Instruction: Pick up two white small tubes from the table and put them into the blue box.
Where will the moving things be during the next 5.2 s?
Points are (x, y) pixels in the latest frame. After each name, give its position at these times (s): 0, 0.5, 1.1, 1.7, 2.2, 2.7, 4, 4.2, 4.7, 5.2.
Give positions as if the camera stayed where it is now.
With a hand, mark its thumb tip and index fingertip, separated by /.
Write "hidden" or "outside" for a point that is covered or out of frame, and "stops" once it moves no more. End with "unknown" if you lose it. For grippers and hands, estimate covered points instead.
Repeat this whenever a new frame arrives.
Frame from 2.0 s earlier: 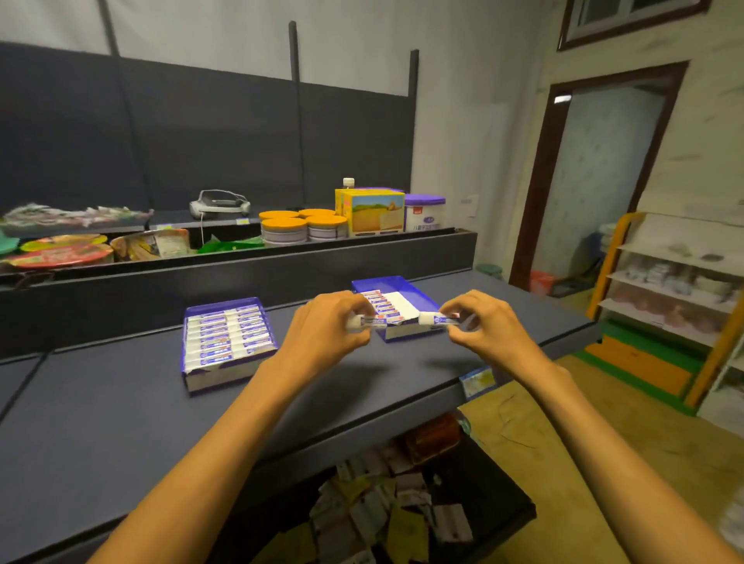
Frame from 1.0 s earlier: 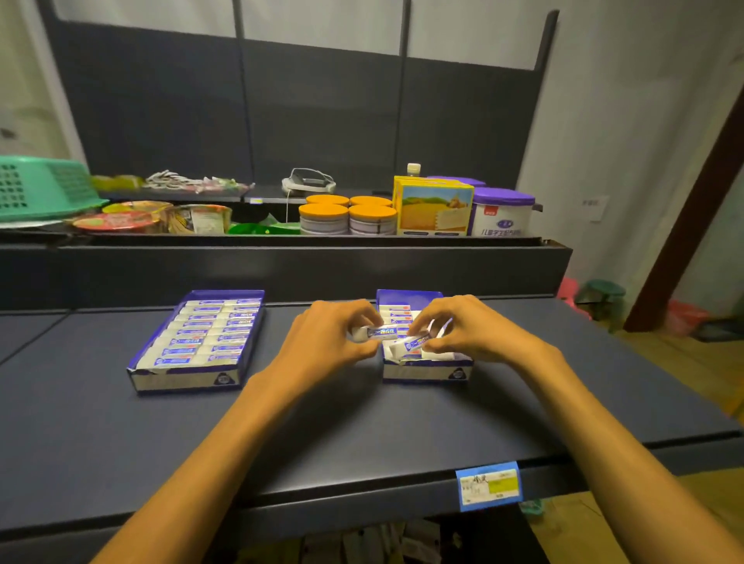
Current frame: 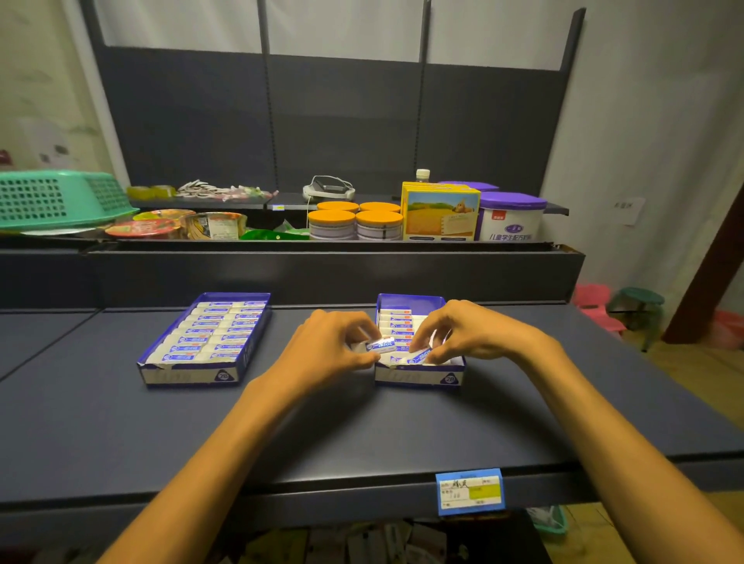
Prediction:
small white tube with blue label: (377, 344) (376, 344) (376, 342) (376, 342) (365, 339) (362, 329) (436, 301) (436, 307) stops
small white tube with blue label: (414, 358) (408, 360) (403, 362) (398, 362) (394, 363) (394, 361) (405, 357) stops
left hand: (380, 357)/(379, 342) (381, 358)/(378, 341) (382, 357)/(374, 341) (382, 357)/(375, 341) (372, 354)/(365, 339) (372, 341)/(365, 324) (434, 312)/(432, 299) stops
right hand: (423, 358)/(408, 345) (414, 360)/(401, 349) (410, 362)/(398, 358) (392, 360)/(388, 357) (384, 362)/(380, 360) (396, 359)/(391, 352) (438, 316)/(442, 284) (438, 318)/(442, 287) stops

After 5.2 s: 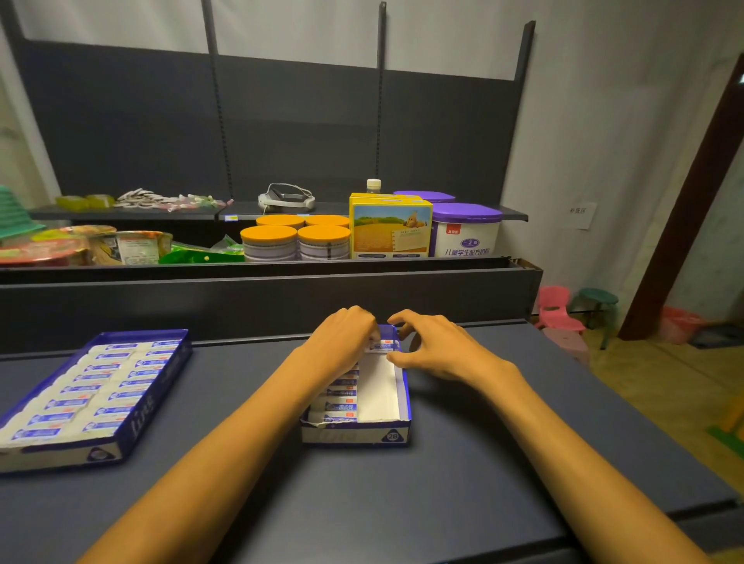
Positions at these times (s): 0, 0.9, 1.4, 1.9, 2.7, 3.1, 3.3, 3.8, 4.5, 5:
left hand: (379, 344)/(380, 329) (379, 339)/(378, 325) (332, 318)/(334, 302) (207, 394)/(205, 353) outside unknown
right hand: (386, 355)/(387, 320) (389, 354)/(386, 316) (388, 339)/(394, 304) (296, 384)/(299, 334) outside unknown

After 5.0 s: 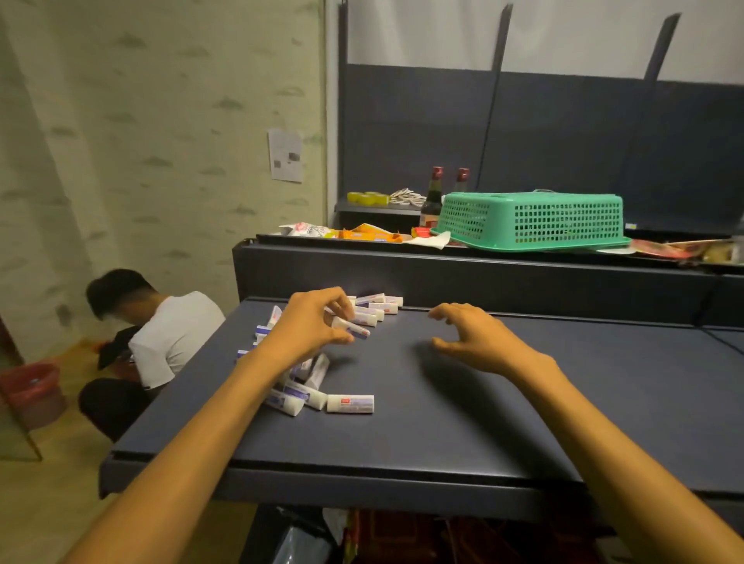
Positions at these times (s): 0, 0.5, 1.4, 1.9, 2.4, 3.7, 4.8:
small white tube with blue label: (350, 328) (340, 306) (339, 302) (336, 306) (332, 316) (420, 334) outside
small white tube with blue label: (364, 319) (364, 319) (386, 320) (399, 324) (403, 328) (491, 350) outside
left hand: (354, 339)/(352, 319) (343, 315)/(344, 299) (337, 312)/(343, 294) (333, 314)/(341, 296) (329, 323)/(336, 305) (415, 345)/(422, 329) outside
right hand: (429, 340)/(427, 311) (391, 324)/(387, 302) (387, 328)/(383, 314) (392, 322)/(388, 310) (392, 314)/(388, 307) (485, 365)/(475, 342) outside

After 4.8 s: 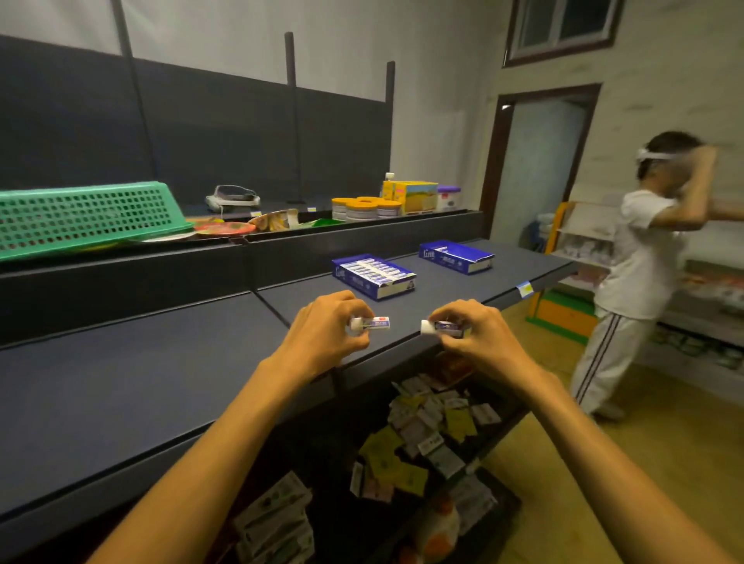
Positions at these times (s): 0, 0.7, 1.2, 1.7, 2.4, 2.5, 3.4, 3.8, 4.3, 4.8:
small white tube with blue label: (370, 323) (459, 260) (479, 243) (452, 234) stops
small white tube with blue label: (442, 328) (505, 267) (513, 244) (465, 235) (450, 248) (449, 247) (451, 249) (449, 249) (450, 249) (457, 246)
left hand: (370, 334)/(372, 317) (455, 269)/(456, 261) (475, 252)/(471, 243) (447, 241)/(441, 234) (446, 243)/(439, 236) (444, 244)/(438, 237) (442, 243)/(435, 237) (441, 242)/(434, 236) (439, 242)/(433, 235) (445, 240)/(440, 233)
right hand: (439, 337)/(431, 319) (501, 273)/(496, 261) (510, 251)/(504, 243) (459, 242)/(456, 236) (446, 252)/(441, 248) (445, 253)/(440, 248) (444, 250)/(438, 249) (445, 249)/(439, 249) (439, 251)/(433, 250) (447, 239)/(441, 237)

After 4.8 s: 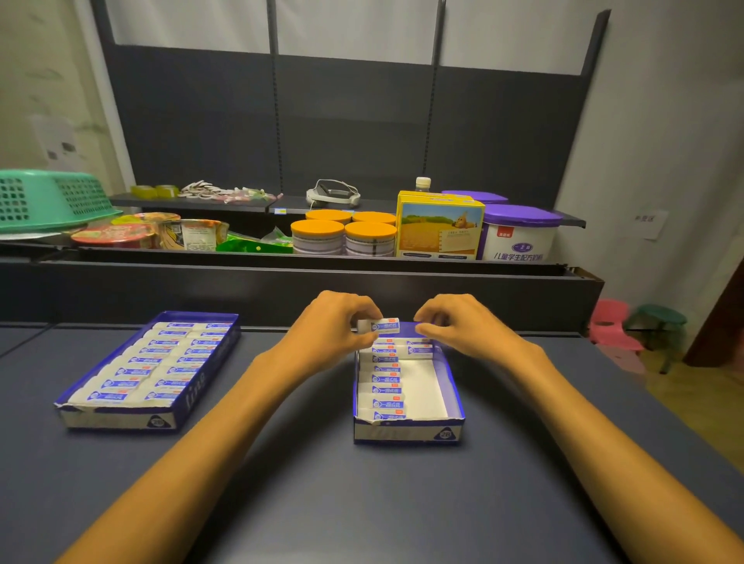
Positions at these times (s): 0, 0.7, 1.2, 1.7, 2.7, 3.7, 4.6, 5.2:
small white tube with blue label: (379, 326) (422, 343) (422, 345) (423, 361) (421, 363) hidden hidden hidden
left hand: (380, 334)/(382, 315) (423, 353)/(419, 337) (421, 354)/(421, 338) (418, 357)/(420, 343) (379, 324)/(374, 306) outside outside outside
right hand: (415, 329)/(414, 318) (429, 347)/(427, 319) (430, 346)/(428, 324) (432, 347)/(430, 324) (426, 340)/(422, 310) outside outside outside

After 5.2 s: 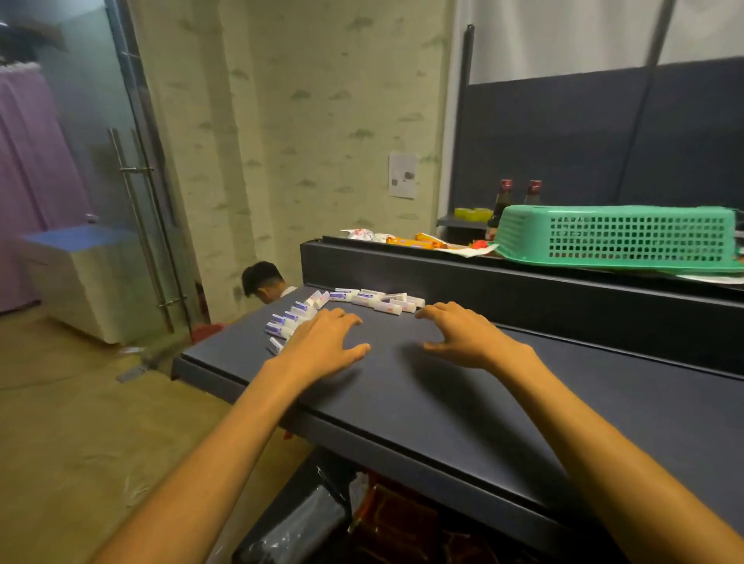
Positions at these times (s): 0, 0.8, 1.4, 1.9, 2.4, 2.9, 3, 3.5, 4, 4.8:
small white tube with blue label: (364, 301) (364, 301) (359, 301) (344, 286) (351, 288) (351, 288) (351, 287) (353, 289) (346, 290) (369, 298)
small white tube with blue label: (387, 308) (387, 308) (387, 308) (387, 308) (387, 308) (388, 312) (389, 311) (392, 302) (390, 300) (420, 312)
left hand: (370, 343)/(362, 315) (362, 301)/(370, 282) (360, 304)/(364, 295) (347, 295)/(347, 282) (349, 297)/(360, 285) (346, 295)/(357, 283) (347, 295)/(359, 281) (352, 297)/(360, 283) (345, 297)/(354, 285) (363, 304)/(373, 292)
right hand: (419, 345)/(413, 309) (405, 313)/(408, 291) (404, 302)/(410, 284) (392, 312)/(400, 294) (391, 310)/(393, 295) (381, 311)/(385, 307) (377, 309)/(385, 304) (386, 310)/(388, 297) (386, 302)/(389, 294) (415, 323)/(418, 302)

